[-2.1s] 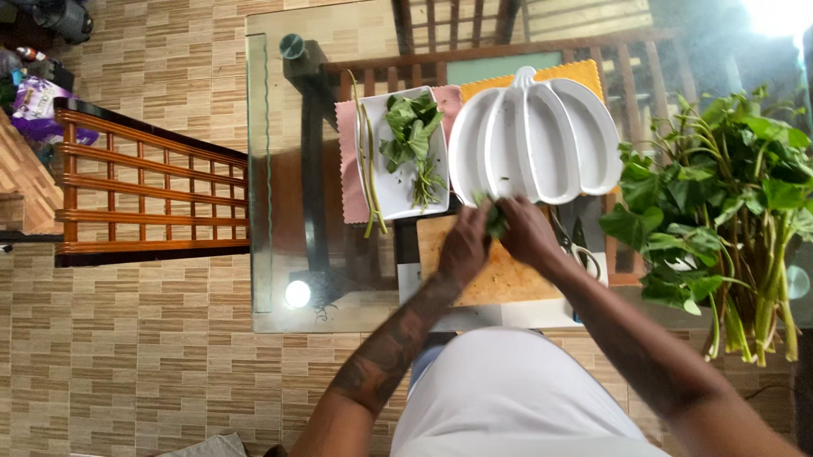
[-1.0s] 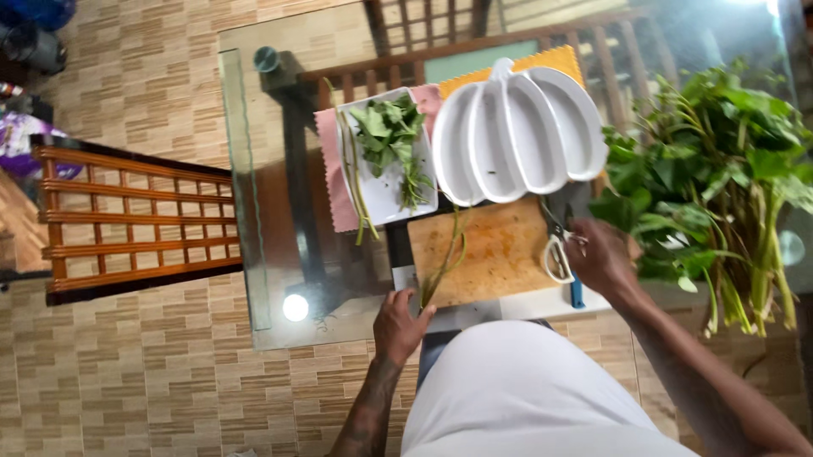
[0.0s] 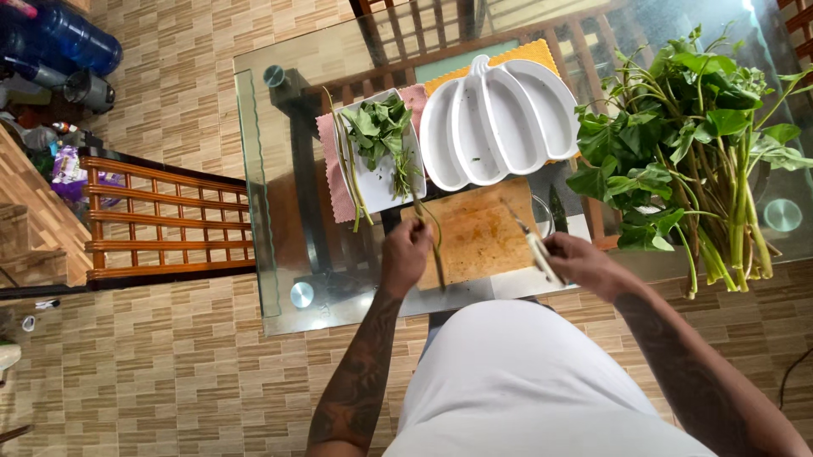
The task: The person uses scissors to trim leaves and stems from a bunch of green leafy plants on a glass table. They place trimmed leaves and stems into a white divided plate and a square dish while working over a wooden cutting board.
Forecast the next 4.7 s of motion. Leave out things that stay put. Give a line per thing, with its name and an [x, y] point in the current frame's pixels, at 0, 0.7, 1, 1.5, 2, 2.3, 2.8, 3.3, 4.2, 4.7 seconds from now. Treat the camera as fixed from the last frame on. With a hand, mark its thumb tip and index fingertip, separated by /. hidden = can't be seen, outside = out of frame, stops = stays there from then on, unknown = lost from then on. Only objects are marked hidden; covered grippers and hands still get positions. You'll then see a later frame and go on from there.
white-handled scissors: [533, 244] [516, 264] [511, 261] [511, 266] [525, 244] [514, 250] [503, 264] [533, 254] [516, 258] [549, 239]
long forked bare stem: [423, 223] [450, 193] [469, 198] [482, 204] [475, 221] [469, 238] [466, 255] [463, 254] [455, 270] [423, 251]
left hand: [428, 229]/[428, 234] [463, 202]/[460, 198] [480, 215]/[477, 215] [489, 221]/[484, 222] [473, 223]/[473, 226] [480, 242]/[478, 242] [478, 258]/[474, 259] [465, 262]/[461, 258] [457, 274]/[452, 271] [416, 270]/[413, 265]
right hand: [539, 259]/[535, 260] [508, 272]/[518, 281] [507, 260]/[520, 281] [507, 262]/[520, 284] [517, 273]/[544, 249] [508, 274]/[531, 247] [500, 284]/[525, 270] [528, 283]/[558, 265] [511, 284]/[540, 271] [543, 256]/[563, 252]

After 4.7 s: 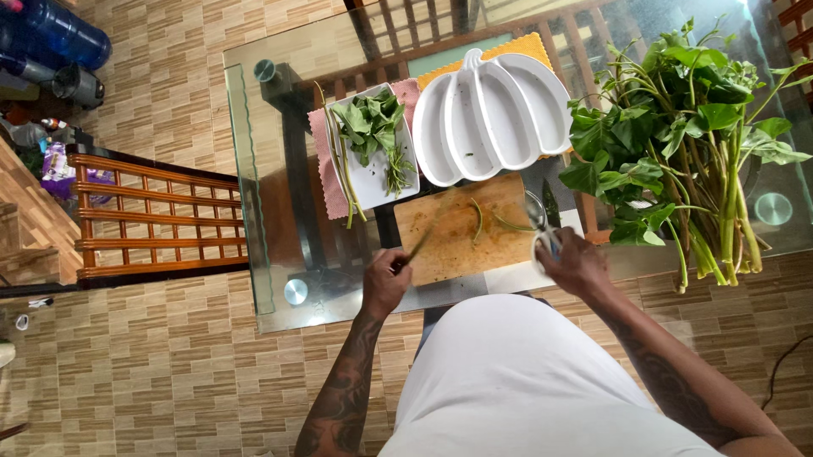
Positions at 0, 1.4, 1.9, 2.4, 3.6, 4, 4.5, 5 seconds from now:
white-handled scissors: [544, 234] [560, 202] stops
long forked bare stem: [417, 246] [401, 232] [401, 232] [401, 232] [319, 156] [342, 157] stops
leafy green stalk: hidden hidden hidden hidden hidden hidden [733, 181] outside
thin cut stem pieces: [493, 221] [471, 211] [465, 214] [393, 167] stops
left hand: [410, 265]/[407, 260] [453, 217]/[450, 221] [466, 214]/[464, 210] [390, 162]/[382, 158] [322, 157]/[317, 152] [345, 157]/[329, 151] [394, 169]/[374, 158] [533, 195]/[526, 171]
right hand: [537, 251]/[557, 247] [496, 216]/[482, 202] [468, 217]/[465, 216] [398, 173]/[401, 176] [470, 240]/[467, 238] [504, 237]/[501, 233] [741, 190]/[757, 194] outside

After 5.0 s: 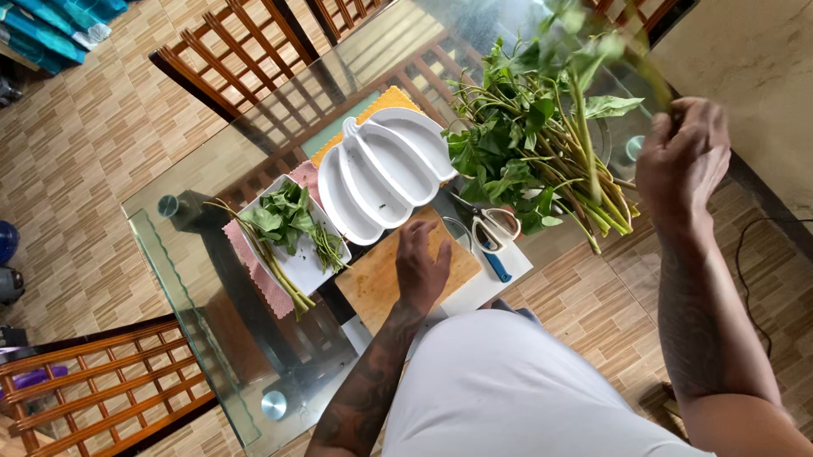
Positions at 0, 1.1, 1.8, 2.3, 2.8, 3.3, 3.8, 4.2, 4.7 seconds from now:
white-handled scissors: [484, 220] [484, 220] [491, 226] [462, 269] [432, 284] [440, 282] [451, 285] [444, 278] [447, 268]
leafy green stalk: [635, 61] [478, 161] [372, 274] [349, 291] [366, 276] [385, 277] [390, 270] [382, 272] [393, 278]
left hand: [447, 243]/[432, 224] [437, 203]/[449, 188] [355, 271]/[367, 270] [348, 276]/[347, 269] [380, 267]/[369, 256] [397, 270]/[390, 257] [392, 271]/[394, 263] [391, 273]/[388, 270] [403, 282]/[400, 278]
right hand: [671, 125]/[668, 125] [508, 201]/[494, 207] [500, 247]/[505, 219] [466, 294]/[461, 285] [436, 295]/[431, 302] [440, 284]/[448, 294] [442, 291]/[457, 301] [441, 286]/[449, 295] [443, 268]/[448, 282]

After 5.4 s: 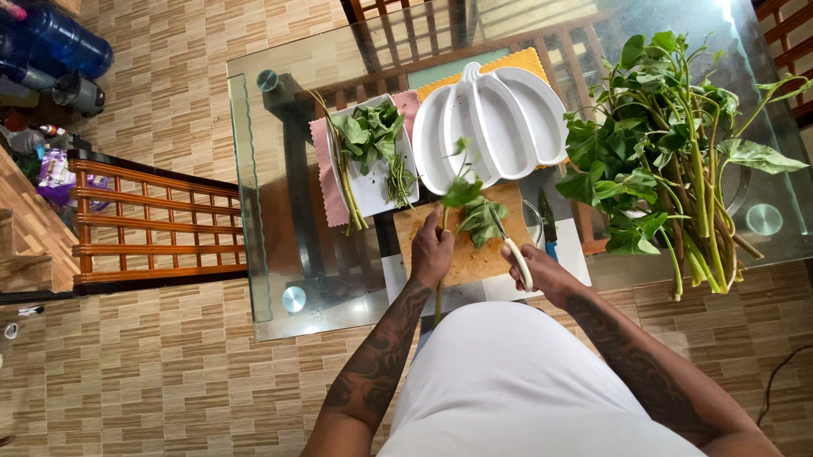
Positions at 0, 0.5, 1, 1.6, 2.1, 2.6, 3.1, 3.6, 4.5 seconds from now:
white-handled scissors: [512, 250] [504, 253] [515, 240] [515, 235] [514, 229] [512, 233] [524, 247] [522, 231] [525, 250]
leafy green stalk: [443, 226] [435, 220] [436, 224] [449, 231] [460, 233] [454, 237] [432, 232] [418, 245] [417, 250]
left hand: [446, 231]/[441, 206] [441, 219]/[431, 203] [443, 225]/[435, 211] [456, 236]/[448, 221] [465, 239]/[460, 223] [460, 245]/[455, 227] [435, 238]/[434, 222] [432, 242]/[435, 228] [432, 243]/[430, 230]
right hand: [505, 246]/[511, 263] [498, 255]/[509, 266] [545, 220]/[510, 263] [540, 214]/[507, 255] [537, 205]/[508, 246] [527, 212]/[508, 245] [521, 248]/[526, 263] [517, 230]/[527, 246] [546, 231]/[525, 270]

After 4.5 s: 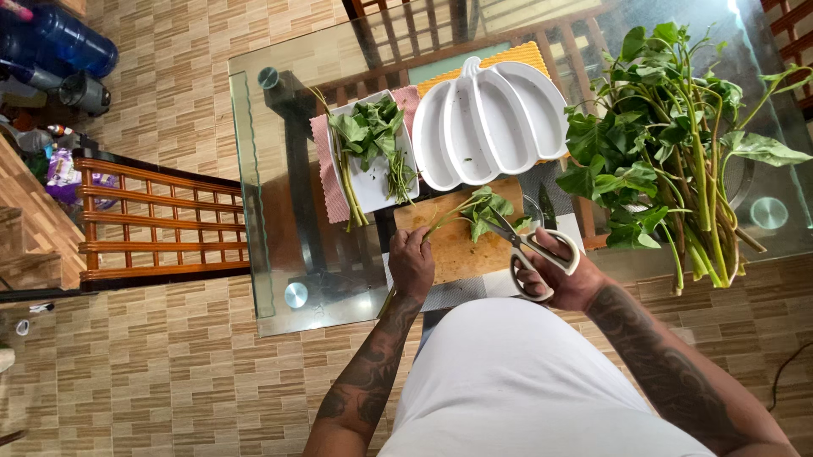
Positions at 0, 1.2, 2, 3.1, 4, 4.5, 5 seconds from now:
white-handled scissors: [525, 246] [509, 252] [540, 225] stops
leafy green stalk: [414, 248] [423, 262] [430, 245] [407, 243] stops
small bunch of snipped leaves: [486, 212] [486, 212] [486, 212] [486, 212] [471, 169] [355, 113] [363, 127]
left hand: [428, 240]/[426, 227] [445, 251]/[444, 236] [442, 241]/[426, 227] [387, 203]/[381, 192] [445, 163]/[449, 150] [348, 121]/[333, 108] [385, 213]/[373, 206]
right hand: [542, 227]/[521, 266] [510, 238]/[504, 265] [524, 236]/[530, 235] [442, 167]/[450, 156] [457, 167]/[459, 158] [363, 112]/[351, 99] [403, 102]/[384, 80]

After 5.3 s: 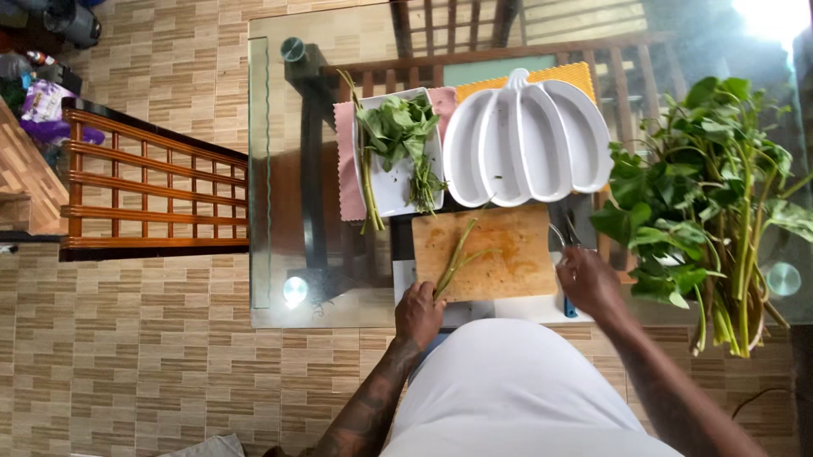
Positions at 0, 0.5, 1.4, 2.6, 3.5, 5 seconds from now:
white-handled scissors: [572, 244] [574, 259] [575, 268] [520, 289] [525, 300] [517, 294]
leafy green stalk: [445, 275] [458, 282] [431, 246] [481, 240] [490, 247] [499, 270]
blue-handled knife: [568, 292] [574, 295] [587, 300] stops
left hand: [447, 301]/[433, 290] [463, 285]/[455, 271] [442, 248]/[443, 247] [495, 255]/[491, 245] [490, 236]/[490, 241] [507, 254]/[499, 255]
right hand: [557, 261]/[562, 249] [563, 288]/[580, 277] [576, 304]/[583, 299] [520, 314]/[549, 326] [531, 307]/[533, 322] [527, 286]/[527, 313]

